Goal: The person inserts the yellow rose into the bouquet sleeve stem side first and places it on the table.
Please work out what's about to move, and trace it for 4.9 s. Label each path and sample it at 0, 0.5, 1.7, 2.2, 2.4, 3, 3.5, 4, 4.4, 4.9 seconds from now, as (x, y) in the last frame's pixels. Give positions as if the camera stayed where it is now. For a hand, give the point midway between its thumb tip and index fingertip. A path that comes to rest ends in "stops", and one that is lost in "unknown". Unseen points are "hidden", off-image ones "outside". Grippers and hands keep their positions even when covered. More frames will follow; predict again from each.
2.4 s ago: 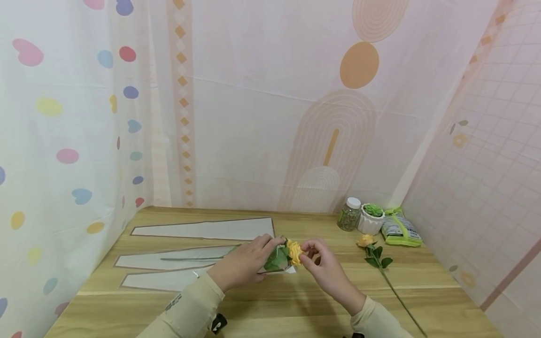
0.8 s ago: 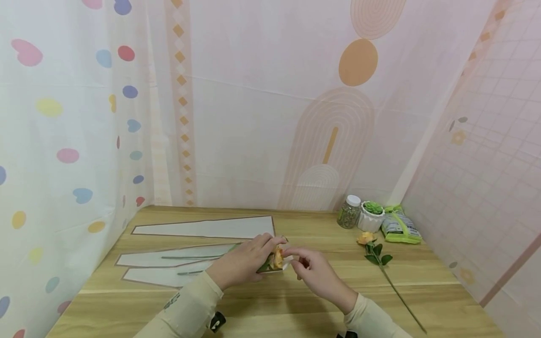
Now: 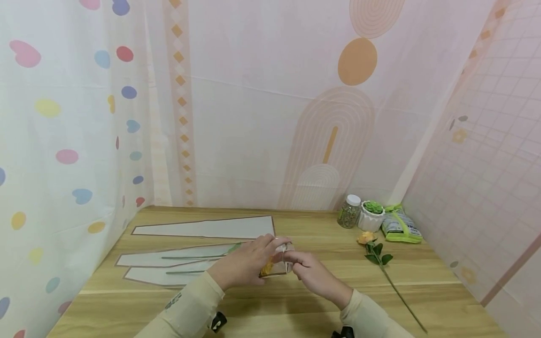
yellow rose: (267, 269) hidden (253, 281) (247, 282) stops
clear tapered bouquet sleeve: (188, 274) (187, 270) (190, 282) (191, 282) (168, 269) stops
clear tapered bouquet sleeve: (211, 227) (211, 227) (211, 227) (211, 227) (211, 227) (211, 227) (207, 231) (218, 229) (230, 226) (244, 226)
left hand: (267, 260) (268, 263) (259, 268) (250, 276) (250, 277) (250, 279) (244, 272) (240, 264) (237, 253) (238, 236)
right hand: (269, 261) (260, 268) (272, 280) (277, 276) (285, 267) (269, 229) (256, 231) (265, 215) (265, 208) (258, 216)

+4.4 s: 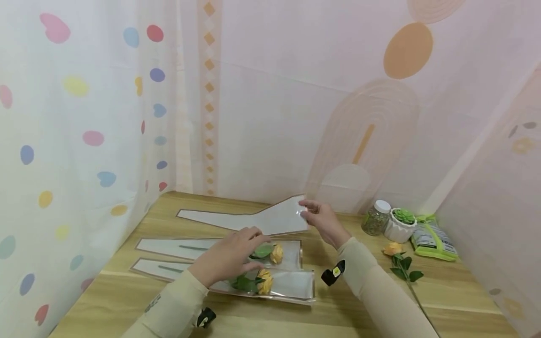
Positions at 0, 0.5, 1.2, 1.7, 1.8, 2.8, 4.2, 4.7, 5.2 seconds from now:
clear tapered bouquet sleeve: (252, 223) (271, 228) (271, 247) (256, 237) (256, 238) (256, 237) (272, 247) (276, 244) (285, 239)
left hand: (256, 251) (259, 234) (262, 243) (241, 228) (242, 229) (236, 230) (264, 244) (264, 237) (274, 239)
right hand: (286, 207) (282, 215) (280, 237) (302, 221) (299, 225) (280, 240) (275, 242) (280, 237) (288, 234)

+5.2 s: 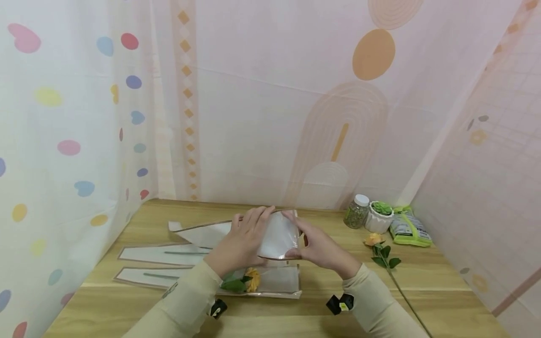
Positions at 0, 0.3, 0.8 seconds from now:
clear tapered bouquet sleeve: (267, 236) (228, 229) (225, 227)
right hand: (272, 232) (273, 229) (311, 216)

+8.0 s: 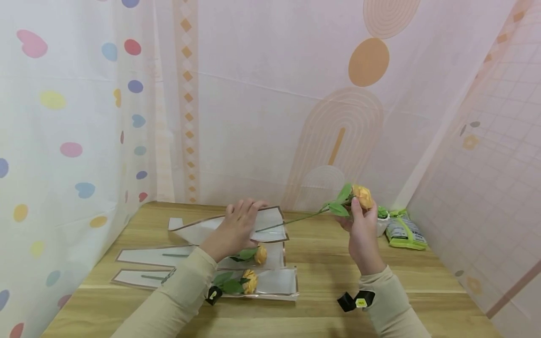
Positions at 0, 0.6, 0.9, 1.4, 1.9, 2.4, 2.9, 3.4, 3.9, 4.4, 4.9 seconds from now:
yellow rose: (338, 207) (334, 207) (328, 219) (322, 218) (322, 214) (316, 214) (312, 215) (307, 215) (304, 217) (300, 218) (296, 220)
right hand: (344, 195) (343, 193) (344, 194) (337, 200) (334, 199) (329, 201) (325, 203) (321, 205) (317, 207) (314, 206) (310, 211)

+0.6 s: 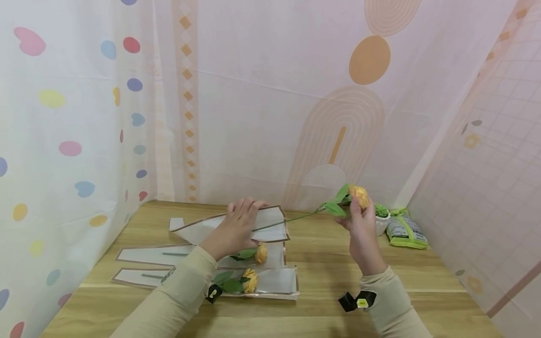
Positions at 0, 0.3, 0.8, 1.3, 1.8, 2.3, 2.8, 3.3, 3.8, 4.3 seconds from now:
yellow rose: (335, 206) (328, 218) (322, 217) (322, 213) (316, 213) (313, 214) (308, 214) (305, 216) (301, 217) (297, 219)
right hand: (343, 192) (345, 193) (338, 199) (334, 198) (330, 200) (326, 202) (322, 204) (318, 206) (314, 205) (310, 210)

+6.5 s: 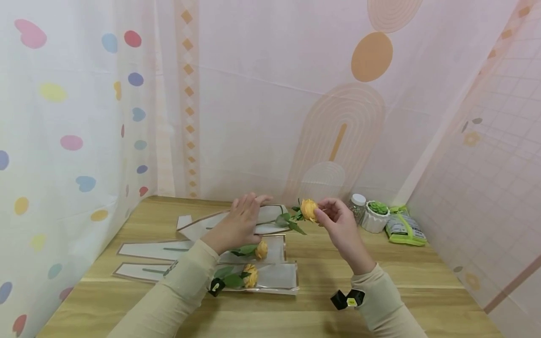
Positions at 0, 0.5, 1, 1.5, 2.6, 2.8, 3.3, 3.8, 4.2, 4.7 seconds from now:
yellow rose: (289, 218) (296, 213) (302, 213) (300, 216) (284, 218) (283, 218) (279, 220) (274, 220) stops
right hand: (303, 208) (311, 205) (317, 201) (314, 204) (298, 212) (297, 212) (292, 214) (290, 217) (287, 219) (283, 217)

